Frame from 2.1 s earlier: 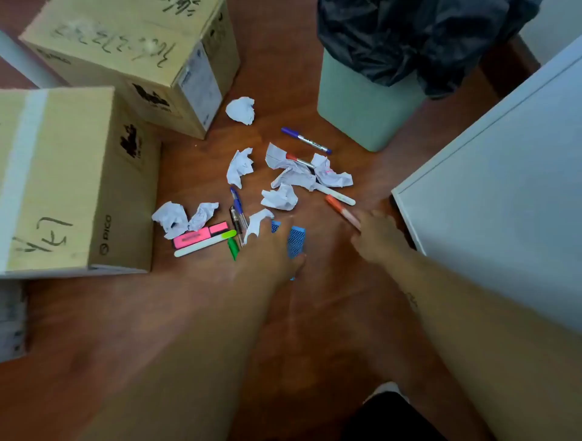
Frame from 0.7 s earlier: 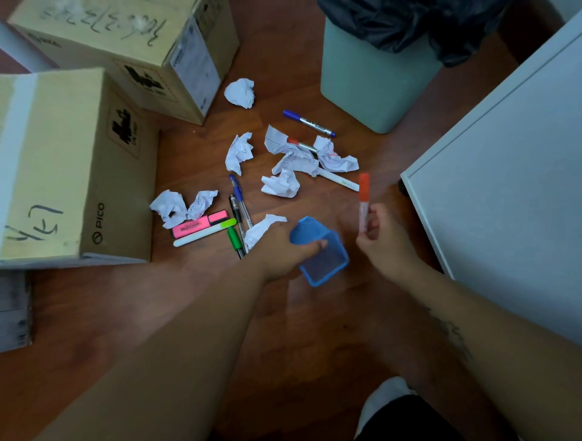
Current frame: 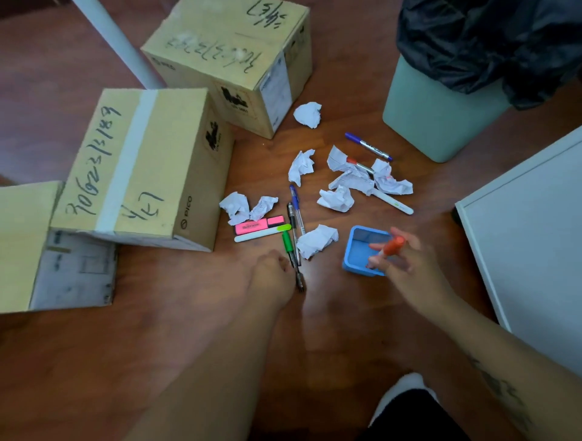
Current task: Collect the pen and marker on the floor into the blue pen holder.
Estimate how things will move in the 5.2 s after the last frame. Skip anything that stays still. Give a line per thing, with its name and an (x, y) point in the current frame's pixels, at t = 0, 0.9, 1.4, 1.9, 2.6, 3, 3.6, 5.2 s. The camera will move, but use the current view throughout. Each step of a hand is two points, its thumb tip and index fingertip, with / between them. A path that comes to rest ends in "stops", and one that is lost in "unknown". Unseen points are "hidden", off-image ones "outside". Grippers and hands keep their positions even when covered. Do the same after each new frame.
orange-capped marker: (387, 251) (322, 239) stops
green-capped marker: (290, 249) (287, 247) (281, 258) (285, 237) (343, 265) stops
white marker: (393, 202) (393, 202) (383, 205) (387, 216) (333, 243) stops
white highlighter with lime cap: (263, 233) (263, 233) (263, 233) (263, 233) (263, 233) (263, 233) (279, 232) (336, 260)
blue ballpoint pen: (297, 208) (297, 208) (297, 208) (297, 208) (297, 208) (297, 208) (295, 203) (348, 227)
left hand: (287, 263)/(283, 262) (291, 257)/(285, 254) (286, 268)/(278, 258) (286, 239)/(284, 230) (301, 236)/(289, 222) (263, 235)/(259, 229) (265, 252)/(267, 243) (309, 228)/(300, 217)
right hand: (370, 258)/(370, 254) (358, 284)/(366, 208) (396, 216)/(397, 210) (373, 229)/(374, 225) (332, 234)/(341, 219) (312, 199)/(311, 196) (295, 204)/(300, 196) (351, 219)/(359, 212)

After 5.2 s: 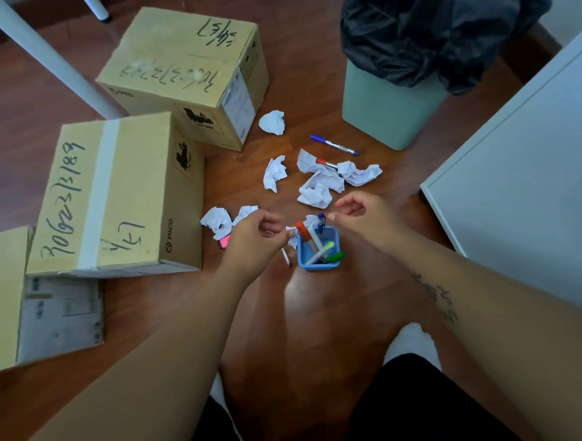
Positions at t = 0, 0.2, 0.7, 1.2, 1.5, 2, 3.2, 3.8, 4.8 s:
pink highlighter: (225, 241) (225, 241) (249, 228) (254, 230) (252, 227) (263, 204) (315, 252) stops
black and clear pen: (285, 255) (285, 255) (285, 255) (283, 244) (274, 230) (289, 188) (328, 229) hidden hidden
red-capped marker: (326, 164) (326, 164) (326, 164) (326, 164) (326, 164) (326, 164) (326, 164) (330, 162) (305, 141)
left hand: (291, 229)/(280, 220) (262, 236)/(258, 229) (247, 238)/(243, 230) (238, 237)/(239, 231) (243, 232)/(241, 234) (262, 212)/(259, 204) (293, 191)/(291, 190) (321, 148)/(322, 147) (291, 153)/(292, 151)
right hand: (328, 214)/(335, 207) (306, 204)/(307, 202) (284, 215)/(277, 217) (274, 212)/(276, 210) (265, 219)/(268, 213) (285, 179)/(292, 176) (349, 174)/(346, 171) (349, 152)/(348, 149) (354, 169)/(355, 167)

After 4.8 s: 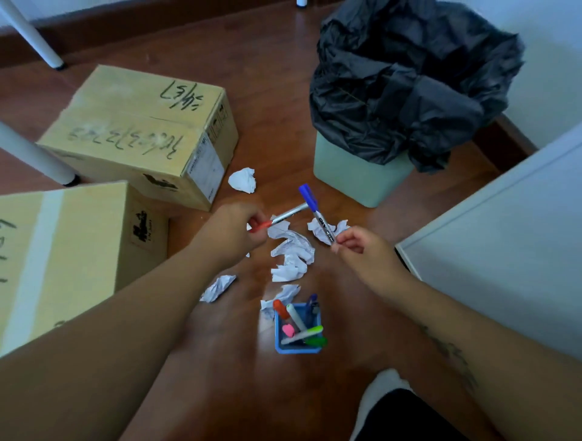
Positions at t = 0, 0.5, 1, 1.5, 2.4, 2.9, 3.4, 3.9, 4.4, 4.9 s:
blue mesh pen holder: (298, 329) (298, 329) (298, 329) (297, 329) (294, 336) (298, 335) (297, 335) (303, 334) stops
green-capped marker: (313, 341) (313, 341) (313, 341) (313, 341) (313, 341) (313, 341) (313, 341) (328, 329) (325, 323) (325, 334)
red-capped marker: (280, 217) (267, 351) (280, 354) (308, 384) stops
blue-capped marker: (317, 214) (335, 282) (340, 328) (306, 347) stops
left hand: (265, 229)/(266, 228) (269, 316)/(262, 314) (283, 322)/(275, 323) (296, 367)/(281, 286) (293, 349)/(284, 299) (300, 339)/(296, 305) (292, 325)/(286, 322) (309, 342)/(303, 297) (302, 357)/(302, 306) (302, 344)/(299, 306)
right hand: (333, 245)/(334, 244) (337, 312)/(333, 300) (317, 324)/(311, 319) (300, 373)/(313, 284) (313, 333)/(317, 303) (302, 360)/(299, 302) (305, 333)/(303, 300) (311, 335)/(313, 321) (323, 322)/(320, 304) (321, 348)/(318, 301)

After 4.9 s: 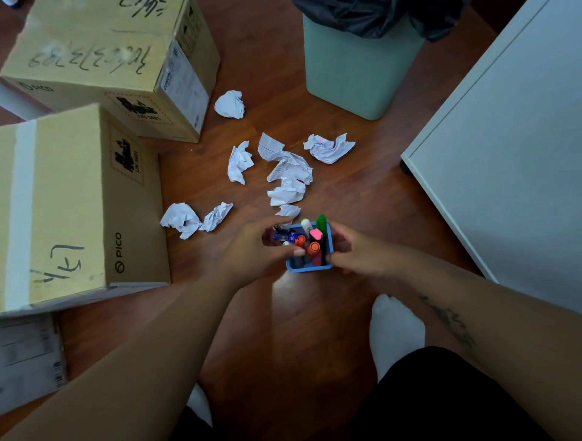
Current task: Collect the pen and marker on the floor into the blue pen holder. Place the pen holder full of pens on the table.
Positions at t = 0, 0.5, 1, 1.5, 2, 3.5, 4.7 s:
blue mesh pen holder: (310, 250) (310, 252) (308, 249) (308, 254) (308, 225) hidden hidden
left hand: (302, 251)/(297, 217) (310, 221)/(292, 233) (313, 278)/(296, 219) (311, 273)/(295, 225) (305, 250)/(297, 205) unknown
right hand: (323, 257)/(318, 215) (324, 248)/(311, 215) (327, 280)/(321, 227) (318, 284)/(317, 217) (321, 248)/(315, 193) unknown

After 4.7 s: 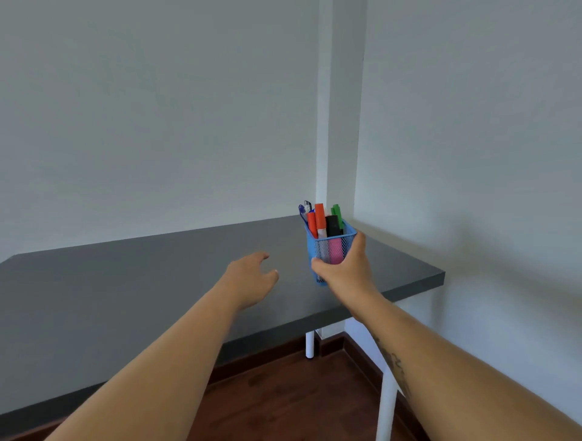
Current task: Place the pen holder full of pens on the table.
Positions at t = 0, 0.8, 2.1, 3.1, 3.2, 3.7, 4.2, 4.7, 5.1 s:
blue mesh pen holder: (331, 253) (327, 224) (317, 209) stops
left hand: (276, 269)/(267, 252) (277, 261)/(268, 251) (278, 227)/(267, 222) (277, 225)/(266, 220) (277, 225)/(266, 221) (277, 226)/(265, 223) (277, 235)/(266, 231) (258, 266)/(249, 255) (251, 292)/(237, 278)
right hand: (314, 260)/(337, 227) (315, 224)/(332, 209) (310, 212)/(324, 209) (308, 213)/(317, 209) (307, 217)/(316, 212) (303, 240)/(311, 231) (303, 245)/(311, 238) (307, 249)/(311, 257) (307, 275)/(314, 277)

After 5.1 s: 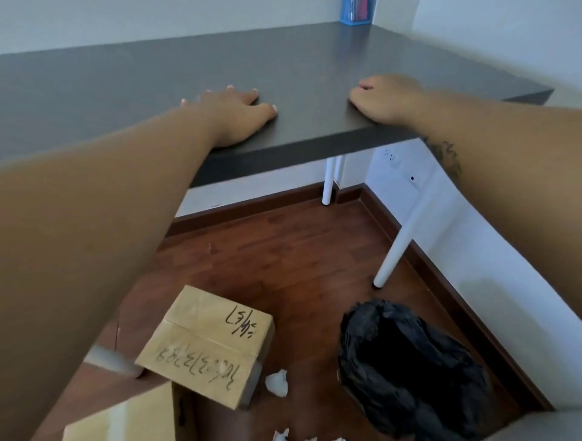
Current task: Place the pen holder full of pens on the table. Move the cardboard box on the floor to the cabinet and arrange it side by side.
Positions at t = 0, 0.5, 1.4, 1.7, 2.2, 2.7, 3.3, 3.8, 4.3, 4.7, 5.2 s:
cardboard box with white tape: (127, 416) (127, 416) (171, 437) (178, 440) outside (183, 428) (147, 335) (476, 232) hidden hidden hidden
left hand: (275, 105)/(253, 90) (207, 345)/(190, 276) outside outside outside outside unknown
right hand: (354, 87)/(359, 97) (339, 294)/(354, 239) outside/(137, 419) outside/(128, 403) outside/(155, 401) outside/(153, 413) unknown

